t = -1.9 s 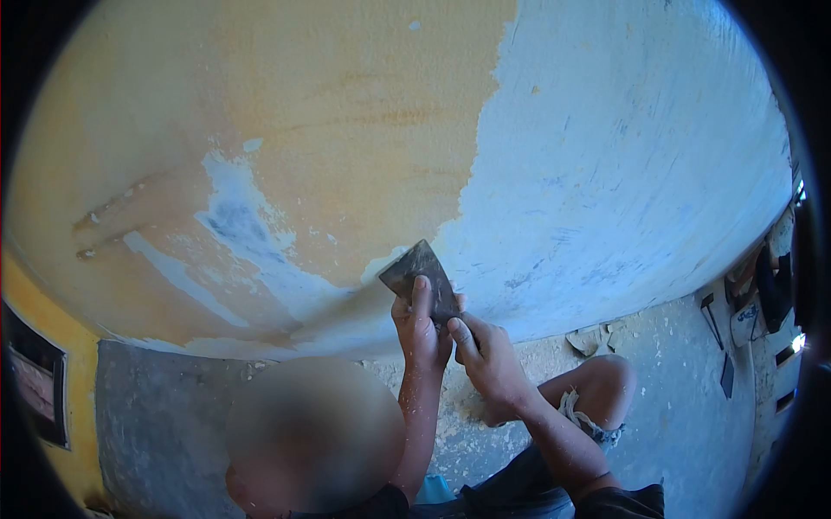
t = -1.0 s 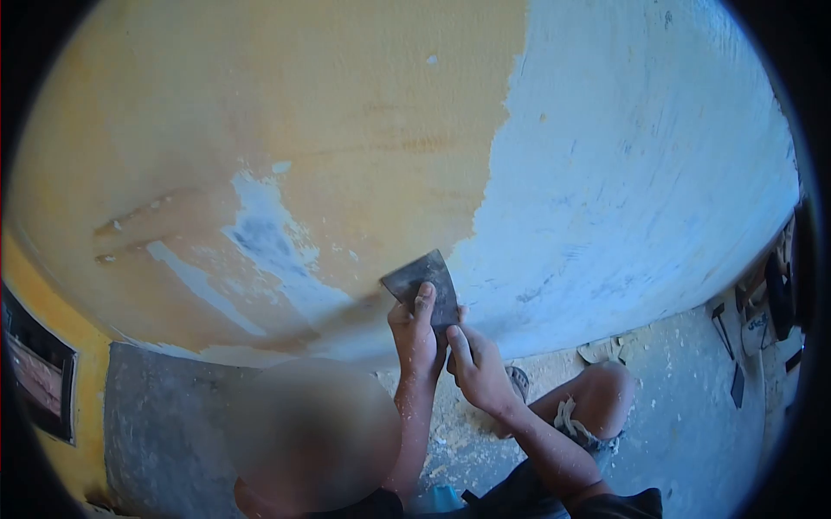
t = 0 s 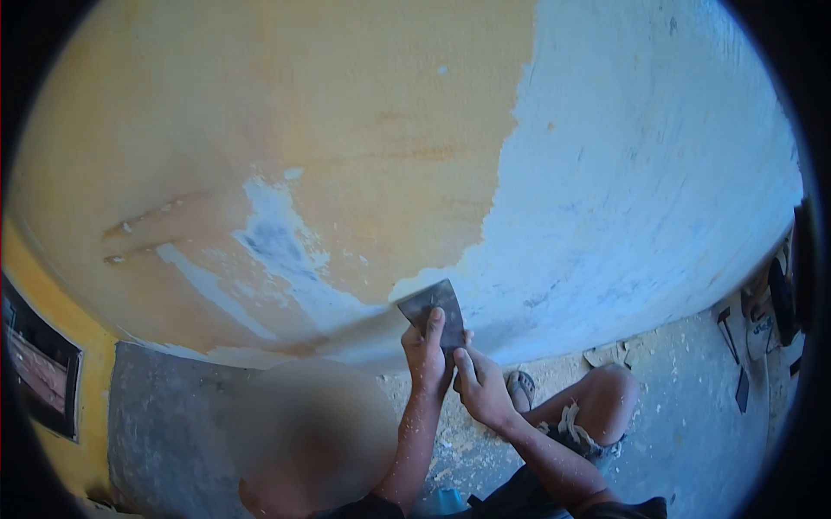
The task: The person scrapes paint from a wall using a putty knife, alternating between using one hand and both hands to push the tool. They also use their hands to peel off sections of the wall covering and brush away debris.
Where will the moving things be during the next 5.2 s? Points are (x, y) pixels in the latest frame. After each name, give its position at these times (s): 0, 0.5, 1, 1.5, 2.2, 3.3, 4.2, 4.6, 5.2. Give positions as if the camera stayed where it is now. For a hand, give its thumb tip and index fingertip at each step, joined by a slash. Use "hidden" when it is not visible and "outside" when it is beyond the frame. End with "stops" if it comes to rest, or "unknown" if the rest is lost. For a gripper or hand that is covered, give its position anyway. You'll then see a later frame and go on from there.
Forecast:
metal putty knife with wooden handle: (445, 326) (445, 314) (459, 312) (466, 325) (459, 307) (445, 329) (409, 353) (412, 356) (418, 346)
left hand: (437, 304)/(447, 308) (435, 296)/(446, 300) (452, 292)/(457, 295) (459, 299)/(465, 304) (453, 287)/(457, 288) (420, 313)/(442, 313) (395, 338)/(408, 334) (410, 341)/(414, 341) (412, 328)/(420, 330)
right hand: (459, 349)/(457, 367) (462, 347)/(456, 359) (475, 335)/(467, 353) (480, 346)/(471, 360) (476, 339)/(467, 354) (463, 350)/(462, 360) (415, 376)/(416, 358) (414, 374)/(418, 363) (420, 363)/(420, 358)

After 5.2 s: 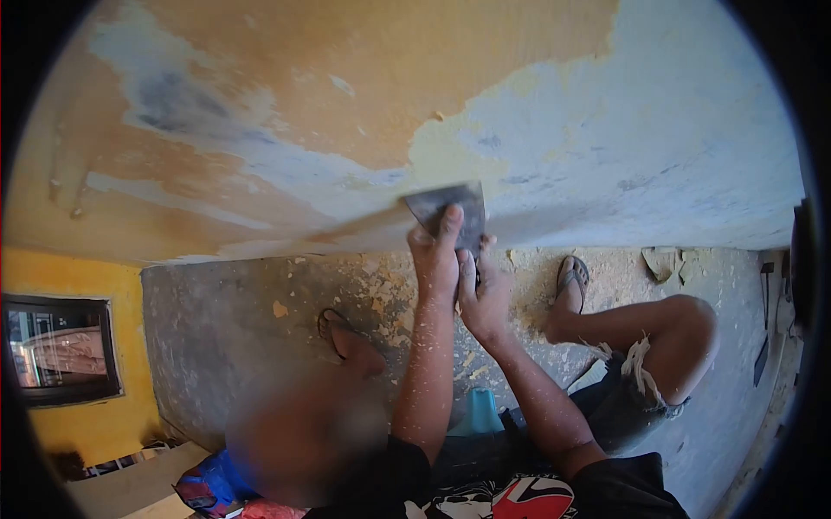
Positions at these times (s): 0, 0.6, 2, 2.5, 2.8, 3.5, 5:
metal putty knife with wooden handle: (461, 228) (461, 232) (474, 234) (476, 238) (477, 240) (470, 224) (464, 233)
right hand: (464, 254)/(463, 244) (459, 263)/(460, 254) (470, 258)/(479, 244) (480, 249)/(492, 234) (478, 258)/(491, 242) (474, 245)/(482, 231) (465, 254)/(469, 254)

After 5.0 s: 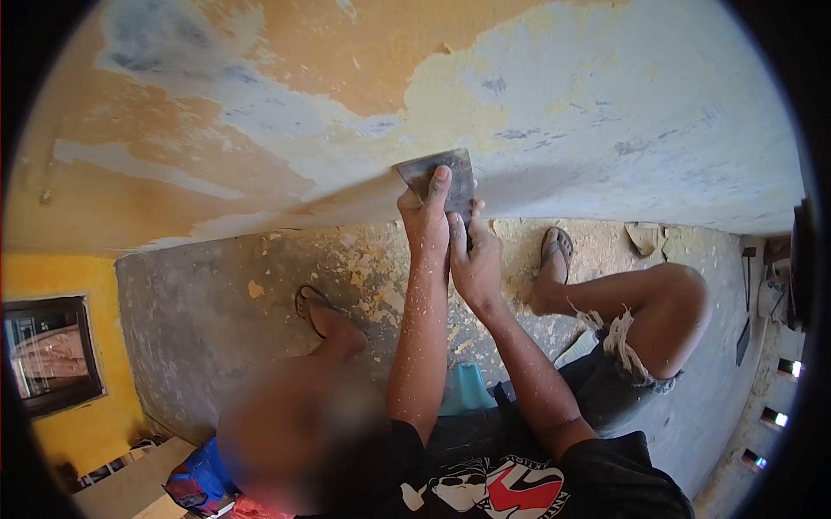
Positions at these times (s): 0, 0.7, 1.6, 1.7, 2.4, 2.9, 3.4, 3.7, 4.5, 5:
metal putty knife with wooden handle: (452, 196) (470, 197) (473, 200) (474, 202) (473, 198) (471, 188) (469, 199) (450, 161) (441, 195) (450, 210)
left hand: (445, 164)/(455, 175) (461, 165)/(469, 173) (462, 173)/(470, 180) (464, 177)/(475, 188) (466, 174)/(473, 179) (456, 156)/(473, 170) (456, 169)/(466, 178) (427, 127)/(451, 138) (425, 160)/(441, 172) (422, 179)/(448, 180)
right hand: (453, 219)/(456, 220) (470, 219)/(478, 207) (474, 222)/(487, 207) (474, 227)/(485, 214) (472, 226)/(481, 215) (473, 218)/(484, 212) (473, 223)/(488, 211) (456, 202)/(468, 190) (446, 219)/(454, 216) (454, 256)/(462, 241)

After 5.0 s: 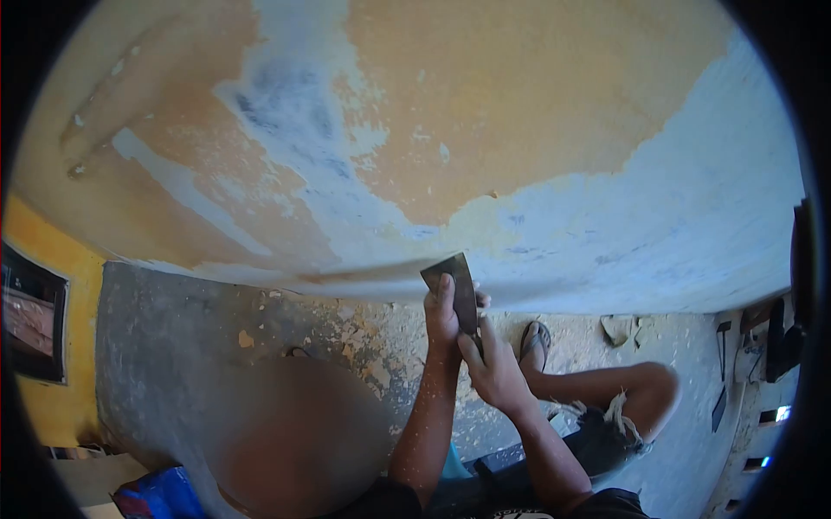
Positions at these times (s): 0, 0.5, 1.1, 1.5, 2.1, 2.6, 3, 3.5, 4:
metal putty knife with wooden handle: (461, 304) (487, 302) (498, 299) (498, 301) (458, 292) (444, 283) (460, 285) stops
left hand: (443, 275)/(461, 277) (467, 281)/(488, 284) (466, 279)/(494, 285) (470, 277)/(496, 286) (432, 256)/(454, 265) (424, 247)/(444, 264) (444, 241)/(455, 253) (446, 238)/(456, 253) (451, 244)/(459, 258)
right hand: (462, 341)/(467, 330) (501, 335)/(502, 330) (508, 330)/(508, 321) (504, 329)/(507, 322) (463, 325)/(466, 310) (450, 321)/(450, 321) (465, 319)/(465, 311) stops

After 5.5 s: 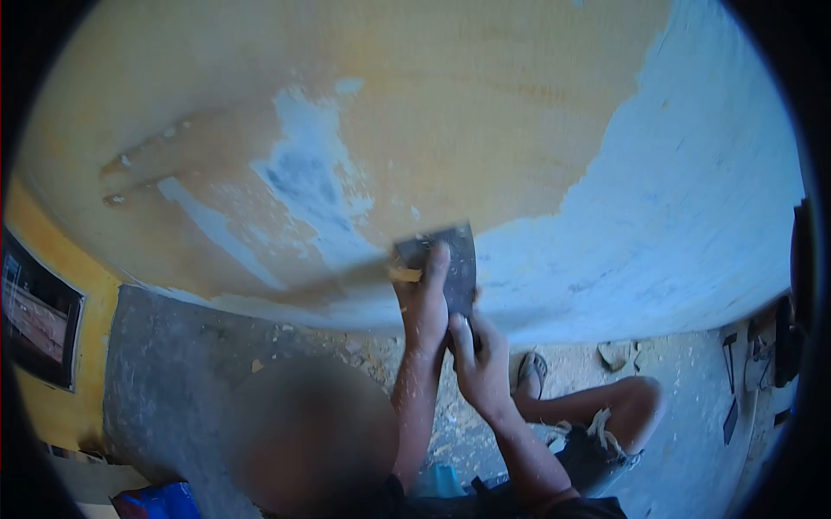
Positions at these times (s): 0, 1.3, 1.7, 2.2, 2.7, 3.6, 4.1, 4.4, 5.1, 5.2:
metal putty knife with wooden handle: (452, 283) (635, 463) (724, 353) (610, 303) (503, 295) (519, 292) (484, 292) (476, 302) (462, 297) (453, 300)
left hand: (443, 244)/(449, 248) (324, 365)/(328, 352) (246, 484)/(246, 457) (586, 329)/(590, 281) (556, 302)/(548, 305) (550, 288)/(536, 297) (531, 287)/(515, 304) (523, 293)/(515, 303) (505, 292)/(488, 307) (504, 296)/(488, 312)
right hand: (459, 321)/(454, 316) (624, 489)/(625, 438) (743, 330)/(727, 306) (662, 290)/(632, 332) (566, 382)/(568, 369) (559, 325)/(561, 349) (514, 354)/(533, 361) (493, 348)/(524, 356) (483, 372)/(510, 364) (468, 379)/(499, 368)

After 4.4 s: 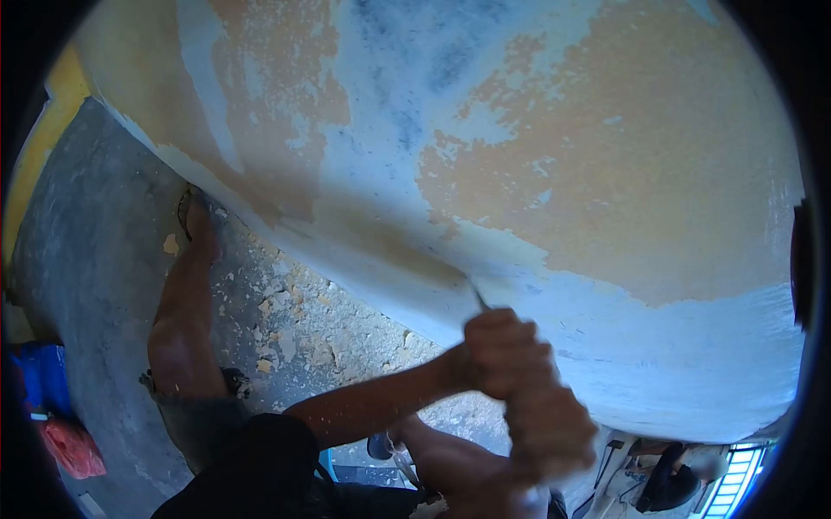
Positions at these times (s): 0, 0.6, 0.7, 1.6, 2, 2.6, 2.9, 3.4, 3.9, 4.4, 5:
metal putty knife with wooden handle: (501, 344) (483, 325) (475, 325) (459, 305) (457, 320) (441, 321) (434, 311) (444, 319) (431, 312) (437, 315) (439, 324)
left hand: (546, 354)/(532, 360) (529, 342)/(503, 350) (529, 348)/(502, 357) (507, 332)/(484, 339) (505, 339)/(478, 348) (480, 330)/(463, 335) (479, 331)/(454, 337) (483, 341)/(459, 343) (480, 345)/(455, 349) (487, 341)/(461, 344) (474, 344)/(451, 346)
right hand: (538, 449)/(534, 445) (492, 456)/(508, 440) (477, 464)/(498, 444) (459, 430)/(482, 421) (447, 437)/(476, 432) (417, 409)/(453, 422) (396, 387)/(421, 399) (407, 419)/(437, 415) (402, 403)/(439, 394) (405, 416)/(442, 424) (402, 390)/(453, 421)

